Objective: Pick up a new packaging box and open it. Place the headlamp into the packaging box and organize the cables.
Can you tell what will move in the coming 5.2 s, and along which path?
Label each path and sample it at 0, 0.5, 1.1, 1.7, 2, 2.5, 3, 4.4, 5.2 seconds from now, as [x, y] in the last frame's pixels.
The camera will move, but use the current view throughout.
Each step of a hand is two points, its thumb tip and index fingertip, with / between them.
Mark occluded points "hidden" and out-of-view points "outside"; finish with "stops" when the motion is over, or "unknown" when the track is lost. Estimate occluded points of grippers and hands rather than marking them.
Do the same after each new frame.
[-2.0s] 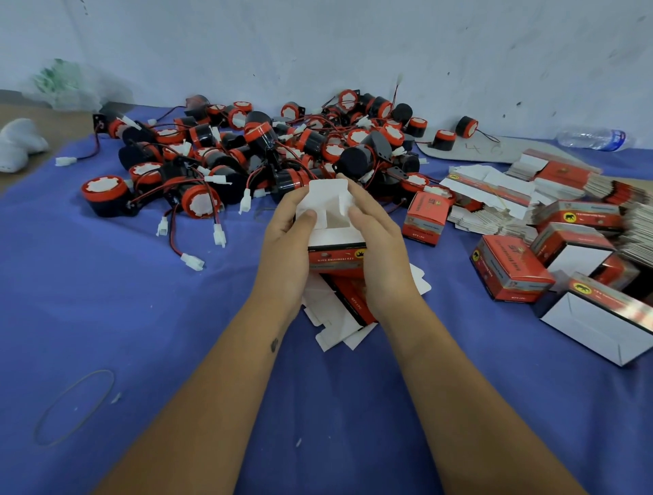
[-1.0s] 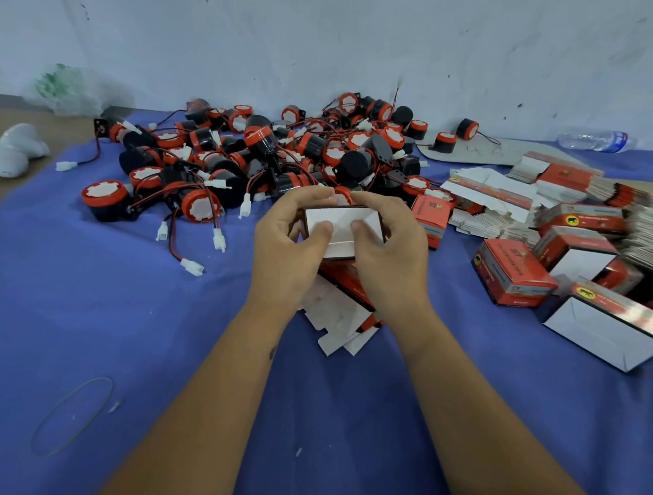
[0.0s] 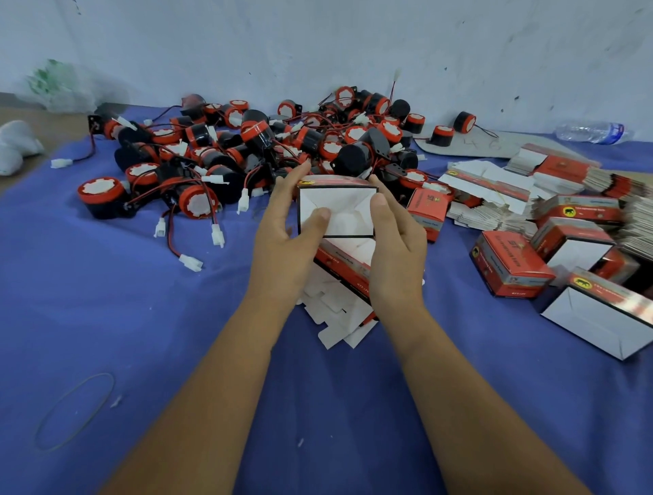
red and white packaging box: [337, 208] [327, 206] [252, 190] [263, 186] [280, 191] [323, 218] [325, 222] [326, 234] [330, 236]
red and black wired headlamp: [342, 189] [342, 189] [342, 189] [337, 184] [363, 171] [321, 209] [323, 228] [317, 233] [318, 235]
left hand: [325, 207]/[312, 159] [310, 206]/[291, 185] [268, 206]/[245, 200] [282, 207]/[249, 193] [302, 211]/[268, 192] [331, 253]/[315, 216] [338, 252]/[315, 211] [323, 228]/[316, 212] [323, 227]/[317, 206]
right hand: [374, 196]/[369, 176] [360, 223]/[362, 209] [373, 210]/[370, 196] [334, 186]/[345, 178] [376, 171]/[392, 179] [317, 210]/[350, 193] [354, 215]/[359, 235] [333, 212]/[328, 211] [347, 226]/[349, 242]

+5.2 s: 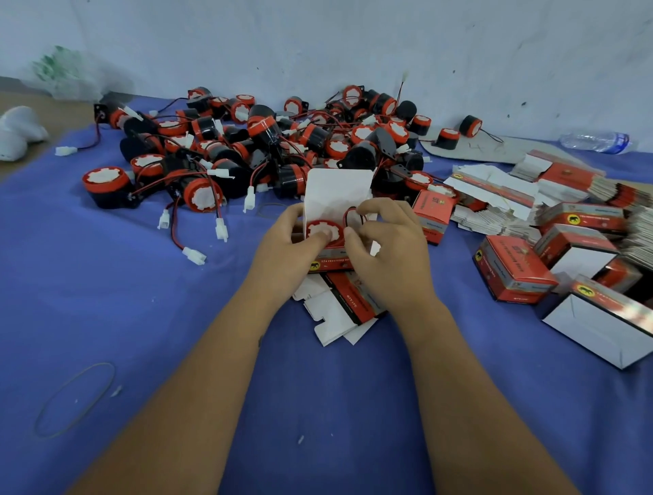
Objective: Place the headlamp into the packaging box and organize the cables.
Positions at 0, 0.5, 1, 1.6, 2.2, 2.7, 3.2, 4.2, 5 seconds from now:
red and white packaging box: [335, 235] [334, 232] [335, 234] [341, 237] [334, 232] [334, 238] [334, 240] [333, 253] [329, 243]
left hand: [327, 225]/[322, 204] [328, 225]/[329, 203] [330, 226]/[325, 206] [330, 226]/[324, 212] [333, 206]/[320, 215] [349, 224]/[319, 212] [314, 221]/[322, 205] [324, 251]/[328, 221] [318, 226]/[323, 203]
right hand: [352, 226]/[353, 242] [341, 230]/[331, 228] [339, 234]/[344, 237] [361, 228]/[360, 231] [343, 238]/[344, 258] [365, 213]/[355, 203] [346, 224]/[353, 201] [338, 251]/[336, 221] [334, 229]/[336, 212]

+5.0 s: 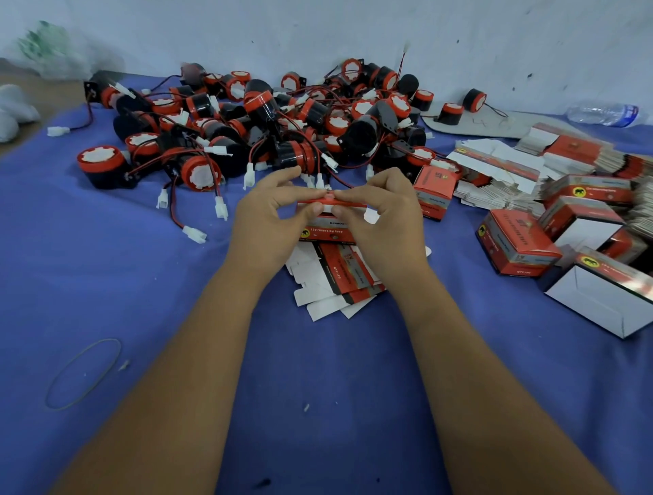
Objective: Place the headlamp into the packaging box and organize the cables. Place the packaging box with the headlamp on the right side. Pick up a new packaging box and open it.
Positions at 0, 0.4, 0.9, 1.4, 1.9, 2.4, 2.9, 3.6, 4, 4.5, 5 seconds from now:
red and white packaging box: [331, 217] [331, 215] [330, 213] [327, 212] [330, 210] [340, 199] [518, 187] [491, 201] stops
red and white packaging box: [342, 268] [342, 268] [342, 268] [342, 268] [342, 268] [342, 268] [342, 268] [301, 208] [300, 181] [356, 199] [335, 174]
left hand: [319, 202]/[323, 178] [316, 202]/[315, 198] [308, 206]/[317, 198] [304, 205]/[313, 200] [319, 220]/[306, 214] [310, 200]/[319, 189] [333, 219]/[327, 195] [265, 180]/[255, 158] [278, 186]/[278, 139] [363, 240]/[340, 147] [330, 178]/[307, 142]
right hand: [336, 205]/[337, 188] [340, 218]/[339, 191] [354, 207]/[352, 187] [345, 214]/[352, 211] [340, 224]/[352, 218] [331, 228]/[350, 197] [497, 194]/[523, 172] [284, 247]/[301, 196] [326, 211]/[323, 207] [394, 188]/[385, 185] [338, 174]/[354, 148]

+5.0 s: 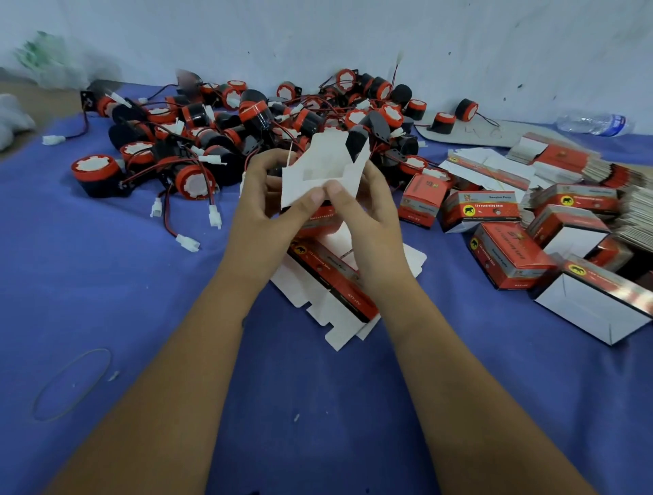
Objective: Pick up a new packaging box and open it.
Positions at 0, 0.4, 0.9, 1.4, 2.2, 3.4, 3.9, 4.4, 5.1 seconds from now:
red and white packaging box: [321, 186] [325, 211] [329, 213] [329, 215] [321, 216] [322, 222] [326, 203] [260, 157] [211, 149]
left hand: [321, 187]/[299, 152] [326, 204]/[297, 177] [305, 180]/[324, 168] [310, 184]/[331, 172] [304, 197]/[304, 172] [302, 190]/[320, 173] [301, 165]/[293, 143] [284, 189]/[262, 182] [252, 178]/[219, 181]
right hand: [330, 183]/[346, 158] [333, 196]/[331, 179] [338, 218]/[337, 175] [349, 186]/[340, 179] [335, 204]/[332, 176] [349, 190]/[331, 182] [365, 185]/[350, 175] [338, 207]/[350, 174] [288, 177]/[287, 148]

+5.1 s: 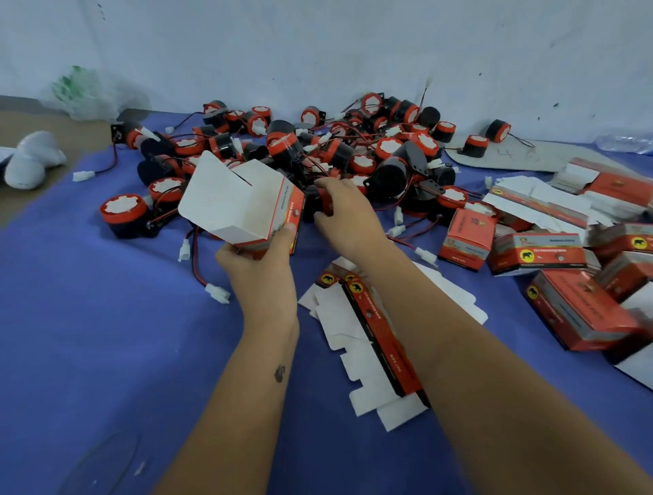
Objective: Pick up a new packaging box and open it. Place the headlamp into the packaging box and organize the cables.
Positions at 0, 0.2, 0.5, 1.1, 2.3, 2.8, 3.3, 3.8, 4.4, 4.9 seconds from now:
red and white packaging box: [251, 207] [251, 205] [246, 207] [344, 241] [350, 254] [348, 251] [353, 255] [356, 258] [359, 259] [355, 267]
red and black wired headlamp: [316, 201] [317, 192] [313, 204] [420, 234] [359, 258] [357, 257] [363, 260] [358, 257] [360, 266] [365, 266]
left hand: [285, 222]/[250, 226] [286, 223]/[251, 228] [282, 222]/[248, 225] [356, 276]/[323, 248] [349, 292]/[334, 248] [356, 291]/[334, 247] [367, 297]/[345, 246] [378, 297]/[319, 191] [369, 296]/[333, 208] [370, 295]/[361, 211]
right hand: [320, 215]/[318, 184] [299, 209]/[323, 188] [313, 217]/[322, 185] [424, 233]/[434, 219] [379, 260]/[380, 246] [368, 246]/[381, 243] [363, 247]/[386, 249] [382, 236]/[387, 239] [384, 232]/[387, 207] [357, 230]/[354, 237]

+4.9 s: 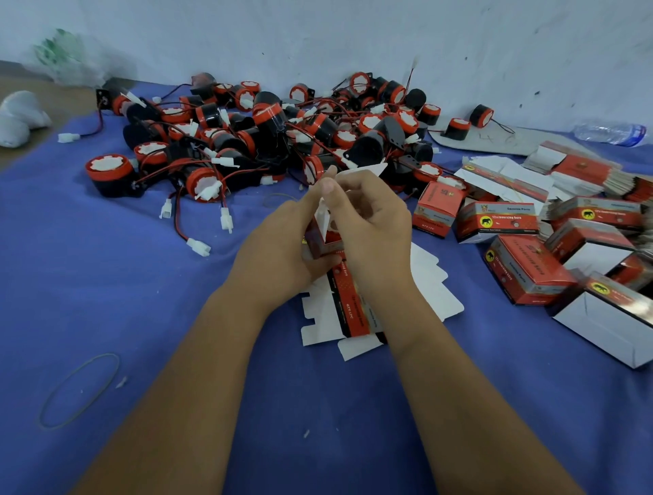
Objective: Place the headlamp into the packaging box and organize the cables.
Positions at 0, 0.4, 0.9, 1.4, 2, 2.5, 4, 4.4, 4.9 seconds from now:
red and white packaging box: [329, 225] [340, 221] [344, 219] [339, 219] [333, 218] [333, 219] [326, 238] [327, 238] [330, 232]
left hand: [342, 252]/[335, 171] [342, 255]/[326, 166] [340, 251]/[313, 162] [337, 252]/[308, 165] [293, 187]/[303, 164] [298, 198]/[311, 188] [318, 222]/[323, 208] [317, 230]/[317, 204] [321, 221]/[324, 196]
right hand: [328, 184]/[325, 191] [353, 189]/[344, 179] [386, 172]/[380, 169] [364, 205]/[357, 179] [350, 203]/[350, 190] [357, 203]/[364, 170] [345, 233]/[342, 215] [338, 237]/[339, 213] [346, 224]/[341, 201]

